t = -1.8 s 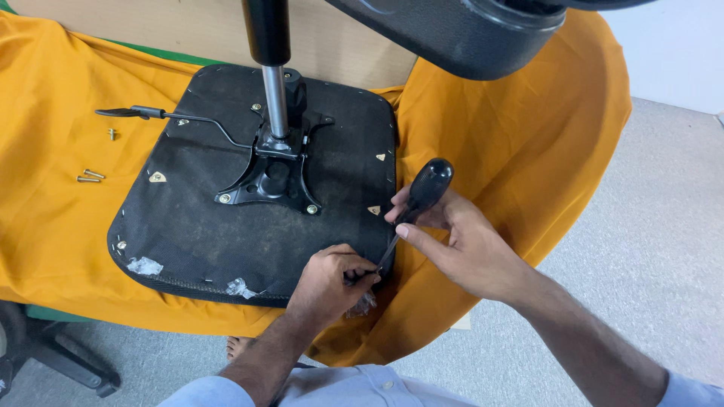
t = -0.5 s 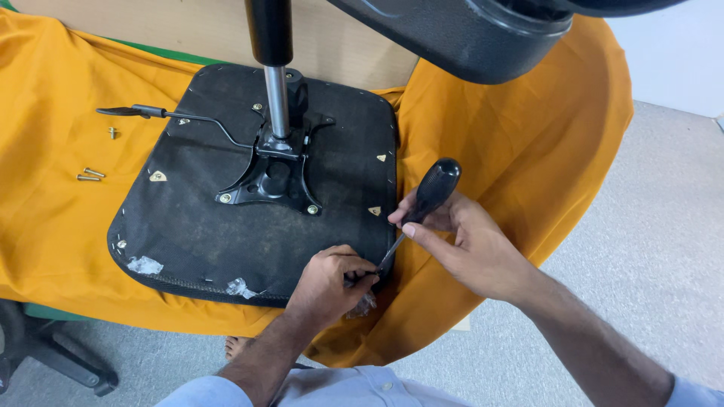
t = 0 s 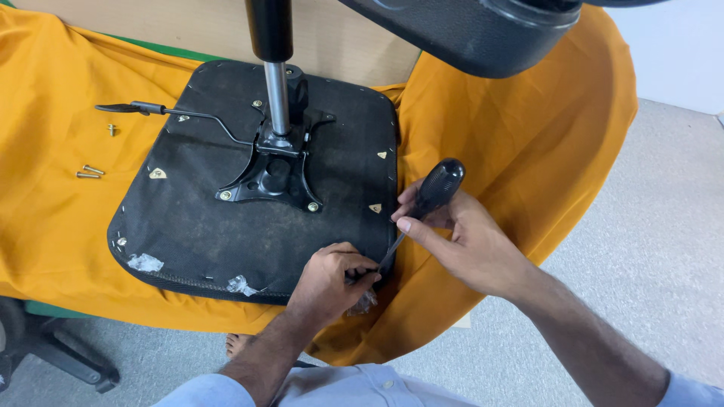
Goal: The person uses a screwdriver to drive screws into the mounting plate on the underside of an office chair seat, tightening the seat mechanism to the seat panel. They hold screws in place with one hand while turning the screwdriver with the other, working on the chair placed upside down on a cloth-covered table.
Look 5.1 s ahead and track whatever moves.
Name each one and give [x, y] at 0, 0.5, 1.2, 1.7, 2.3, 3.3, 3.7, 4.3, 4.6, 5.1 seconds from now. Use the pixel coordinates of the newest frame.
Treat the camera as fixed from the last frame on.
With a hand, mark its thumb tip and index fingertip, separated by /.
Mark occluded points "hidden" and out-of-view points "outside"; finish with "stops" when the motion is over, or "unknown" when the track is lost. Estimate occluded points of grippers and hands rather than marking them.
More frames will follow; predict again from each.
right hand: [407, 224]/[407, 202] [403, 227]/[398, 204] [406, 234]/[400, 210] [405, 223]/[407, 194] [407, 224]/[409, 206] [407, 230]/[409, 215] [411, 233]/[413, 207] [401, 232]/[397, 217] [405, 233]/[399, 210] [407, 240]/[413, 226]

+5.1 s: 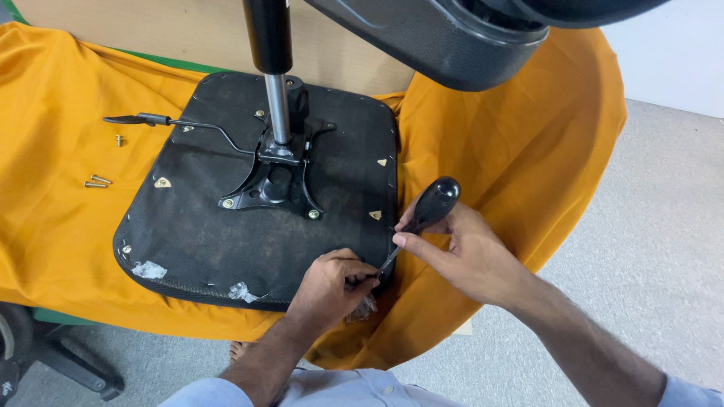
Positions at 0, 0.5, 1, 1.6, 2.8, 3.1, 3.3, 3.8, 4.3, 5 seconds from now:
right hand: [406, 244]/[411, 230] [400, 232]/[400, 203] [413, 232]/[410, 190] [400, 237]/[404, 206] [402, 238]/[402, 207] [398, 240]/[407, 227] [400, 236]/[393, 215] [401, 236]/[406, 223] [391, 236]/[389, 218] [400, 236]/[388, 219]

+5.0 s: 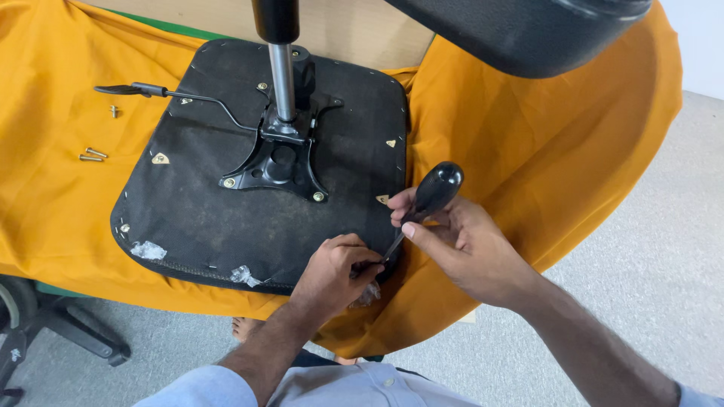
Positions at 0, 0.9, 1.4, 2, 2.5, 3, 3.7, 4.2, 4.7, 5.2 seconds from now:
right hand: [409, 228]/[397, 209] [414, 229]/[402, 215] [398, 226]/[399, 214] [396, 232]/[390, 224] [398, 231]/[393, 222] [390, 226]/[390, 221] [392, 221]/[392, 211] [398, 218]/[397, 212] [398, 226]/[394, 215] [409, 224]/[399, 201]

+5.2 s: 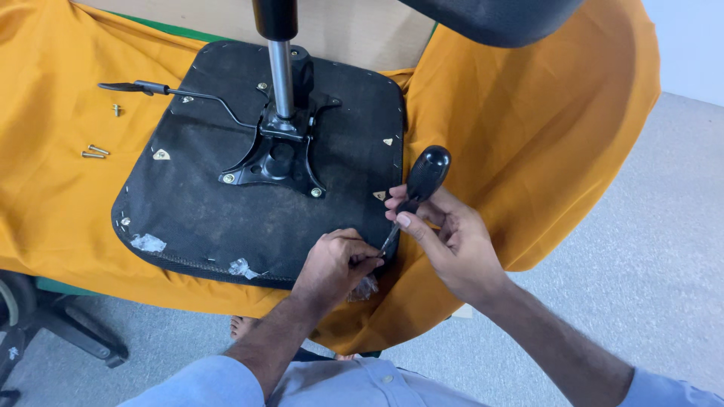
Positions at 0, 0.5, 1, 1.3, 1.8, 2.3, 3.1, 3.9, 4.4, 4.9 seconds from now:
black-handled screwdriver: [415, 193] [430, 182] [384, 212] [391, 210] [414, 192] [467, 143] [439, 127] [420, 114] [419, 98] [397, 79]
long metal screw: [98, 149] [98, 149] [125, 175] [136, 186] [150, 200] [344, 191] [376, 177] stops
black wheeled chair base: [496, 18] [496, 18] [496, 18] [496, 18] [496, 18] [496, 18] [496, 18] [496, 18] [496, 18] outside
left hand: [379, 266]/[378, 256] [382, 276]/[376, 259] [182, 201]/[160, 185] [153, 229]/[145, 210] [151, 205]/[144, 210] [357, 213]/[357, 200] [376, 198]/[379, 187] [384, 198]/[378, 188] [378, 199]/[378, 189] [379, 201]/[379, 193]
right hand: [405, 216]/[394, 194] [413, 201]/[409, 188] [383, 231]/[387, 220] [388, 227]/[388, 217] [409, 210]/[405, 197] [450, 154]/[455, 137] [432, 126]/[440, 104] [402, 121]/[409, 99] [410, 104]/[416, 72] [382, 89]/[381, 58]

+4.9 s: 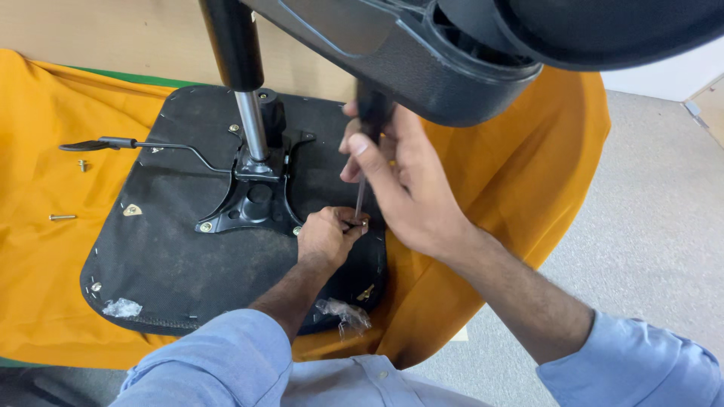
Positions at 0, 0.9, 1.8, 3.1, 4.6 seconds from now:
black-handled screwdriver: [369, 130] [261, 89] [228, 75] [409, 139] [392, 151]
black wheeled chair base: [402, 51] [113, 62] [90, 45] hidden [561, 33]
left hand: [366, 231]/[365, 222] [356, 225]/[350, 221] [364, 212]/[355, 202] [366, 229]/[361, 228] [365, 229]/[364, 222]
right hand: [355, 143]/[351, 110] [282, 144]/[273, 80] [229, 129]/[233, 43] [403, 148]/[411, 107] [378, 171]/[390, 128]

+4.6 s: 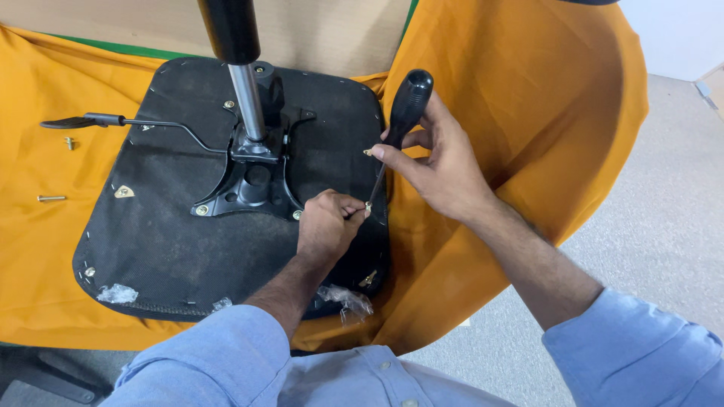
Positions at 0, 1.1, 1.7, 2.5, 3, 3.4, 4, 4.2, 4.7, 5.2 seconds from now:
black-handled screwdriver: [397, 131] [414, 123] [416, 118] [407, 117] [413, 118] [417, 114] [408, 115] [403, 115] [412, 115] [408, 118]
right hand: [382, 153]/[395, 106] [390, 140]/[402, 119] [399, 136]/[405, 117] [386, 143]/[393, 121] [393, 137]/[393, 112] [406, 124]/[402, 105] [388, 129]/[392, 98] [387, 132]/[395, 110] [397, 129]/[392, 106] [388, 133]/[392, 117]

